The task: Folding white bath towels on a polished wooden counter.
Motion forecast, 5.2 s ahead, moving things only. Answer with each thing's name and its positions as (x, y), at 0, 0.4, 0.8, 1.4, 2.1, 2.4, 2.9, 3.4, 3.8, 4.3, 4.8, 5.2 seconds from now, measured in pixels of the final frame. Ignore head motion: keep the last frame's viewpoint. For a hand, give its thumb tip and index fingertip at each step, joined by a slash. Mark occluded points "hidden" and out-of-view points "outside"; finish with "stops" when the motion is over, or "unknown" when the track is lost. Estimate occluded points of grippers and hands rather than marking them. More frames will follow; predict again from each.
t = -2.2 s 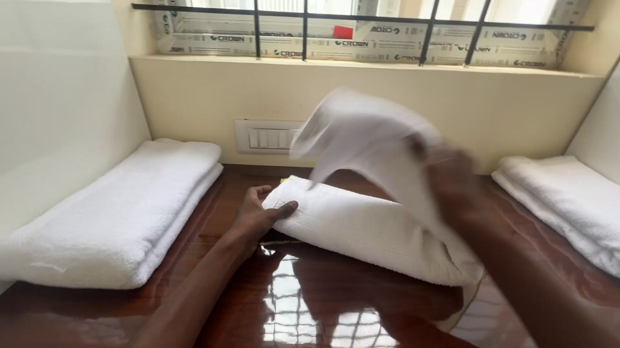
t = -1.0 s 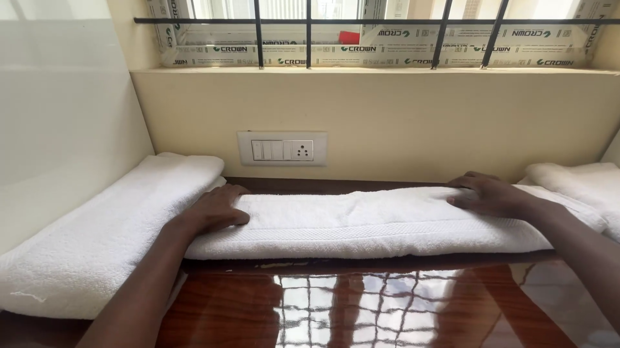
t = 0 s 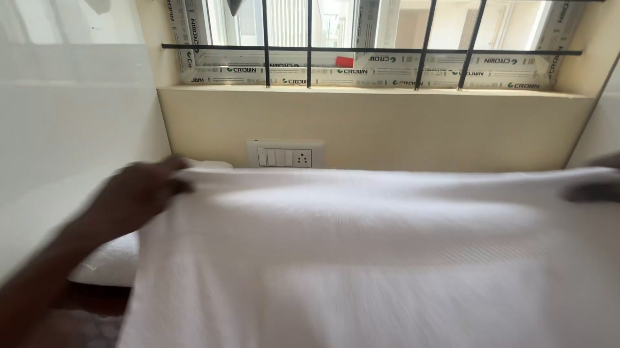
white bath towel: (373, 261) (362, 247) (356, 245) (361, 254) (368, 271) (363, 274) (362, 273) (362, 277) (370, 274) (372, 272) (370, 281) (369, 271)
left hand: (171, 190)/(179, 173) (240, 177)/(232, 169) (257, 180)/(240, 159) (291, 182)/(279, 167) (267, 203)/(249, 188) (264, 203)/(245, 189) (294, 196)/(278, 176) (277, 207)/(252, 191) (271, 204)/(243, 189) (292, 203)/(268, 179) (265, 219)/(248, 203) (240, 201)/(257, 176)
right hand: (515, 199)/(527, 192) (452, 196)/(467, 182) (439, 190)/(456, 177) (448, 179)/(468, 180) (372, 211)/(383, 193) (457, 206)/(468, 191) (459, 204)/(471, 189) (402, 216)/(407, 195) (473, 204)/(481, 187) (489, 211)/(497, 193) (495, 225)/(500, 209) (501, 207)/(470, 188)

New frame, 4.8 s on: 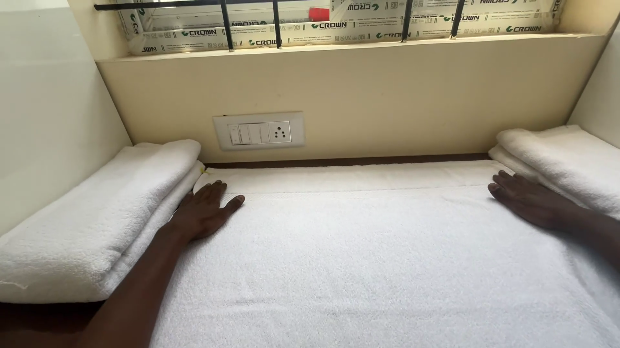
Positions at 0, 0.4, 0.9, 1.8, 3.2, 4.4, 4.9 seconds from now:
white bath towel: (358, 259) (358, 249) (366, 245) (359, 266) (341, 219) (337, 244) (337, 251)
left hand: (239, 199)/(221, 182) (210, 180)/(229, 151) (208, 181)/(227, 162) (144, 239)/(170, 216) (171, 102)/(139, 87) (222, 192)/(232, 168) (236, 188)/(234, 180)
right hand: (494, 192)/(498, 174) (500, 172)/(466, 152) (488, 177)/(484, 157) (579, 224)/(569, 218) (495, 120)/(506, 108) (438, 198)/(425, 168) (420, 190)/(422, 170)

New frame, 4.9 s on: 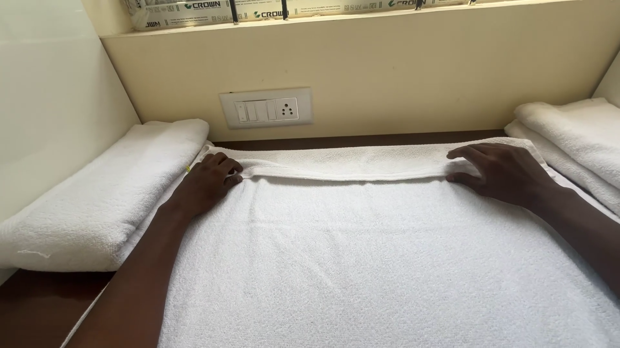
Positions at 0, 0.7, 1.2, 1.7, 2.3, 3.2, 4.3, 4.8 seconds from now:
white bath towel: (354, 249) (352, 252) (356, 252) (358, 247) (365, 245) (361, 238) (370, 250) (368, 252)
left hand: (240, 178)/(238, 170) (230, 158)/(228, 159) (229, 141)/(223, 142) (223, 171)/(225, 153) (195, 189)/(223, 171) (311, 164)/(298, 138) (274, 167)/(267, 145) (253, 169)/(240, 155)
right hand: (450, 181)/(452, 158) (418, 187)/(426, 157) (438, 165)/(430, 148) (528, 163)/(516, 150) (526, 181)/(511, 156) (406, 148)/(410, 128) (477, 154)/(477, 138) (478, 156)/(479, 144)

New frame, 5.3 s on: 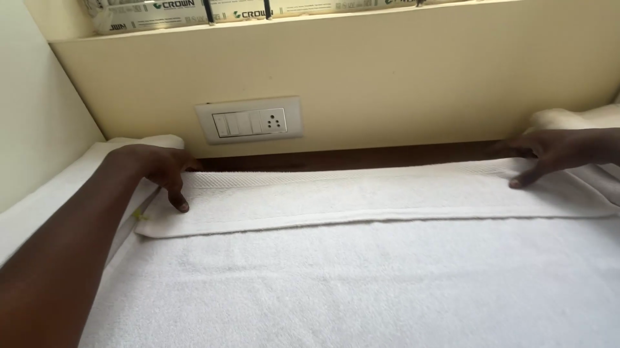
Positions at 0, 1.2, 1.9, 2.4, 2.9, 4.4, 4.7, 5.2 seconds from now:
white bath towel: (363, 256) (356, 244) (360, 277) (363, 287) (371, 291) (355, 258) (362, 267) (364, 264)
left hand: (188, 210)/(199, 167) (177, 162)/(168, 152) (97, 257)/(122, 241) (323, 217)/(306, 177) (239, 215)/(218, 189) (201, 190)/(198, 155) (233, 214)/(231, 178) (175, 193)/(190, 179)
right hand: (505, 187)/(501, 152) (529, 143)/(541, 132) (584, 232)/(582, 216) (374, 214)/(376, 174) (506, 207)/(503, 174) (502, 170)/(503, 135) (502, 197)/(493, 168) (549, 171)/(538, 158)

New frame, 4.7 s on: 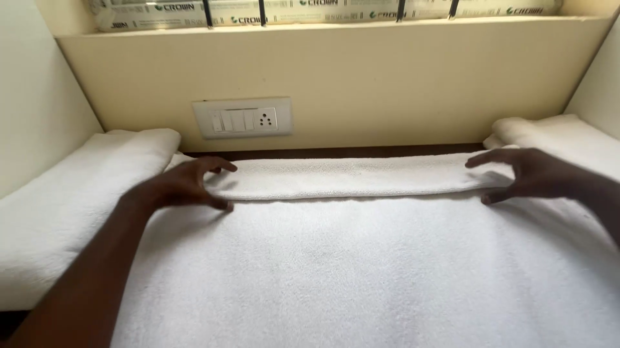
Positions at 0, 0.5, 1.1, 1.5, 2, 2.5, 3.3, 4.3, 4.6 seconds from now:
left hand: (229, 198)/(228, 164) (174, 176)/(189, 164) (162, 193)/(182, 180) (194, 193)/(205, 163) (290, 174)/(270, 150) (225, 173)/(204, 157) (293, 174)/(272, 151) (353, 209)/(346, 181) (355, 210)/(348, 182)
right hand: (480, 191)/(474, 165) (523, 168)/(514, 155) (525, 195)/(514, 176) (505, 173)/(495, 147) (393, 175)/(397, 153) (486, 166)/(489, 152) (437, 153)/(442, 139) (368, 204)/(367, 175) (441, 180)/(437, 159)

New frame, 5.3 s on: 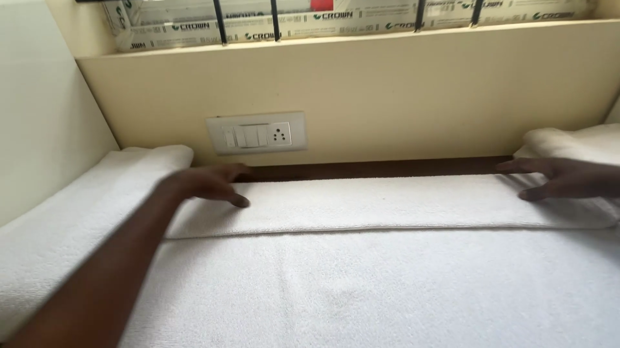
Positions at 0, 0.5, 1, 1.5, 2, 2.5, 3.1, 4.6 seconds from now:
white bath towel: (373, 259) (355, 251) (341, 232) (341, 230) (351, 265) (361, 268) (355, 271) (365, 274)
left hand: (251, 206)/(253, 174) (198, 205)/(206, 166) (191, 159)/(191, 130) (192, 161)/(180, 147) (151, 209)/(169, 188) (167, 235)/(190, 197) (292, 212)/(278, 189) (284, 213)/(269, 192)
right hand: (511, 201)/(497, 169) (512, 204)/(491, 168) (495, 155)/(494, 129) (490, 147)/(495, 141) (536, 202)/(529, 183) (577, 229)/(531, 203) (406, 212)/(405, 188) (415, 208)/(410, 185)

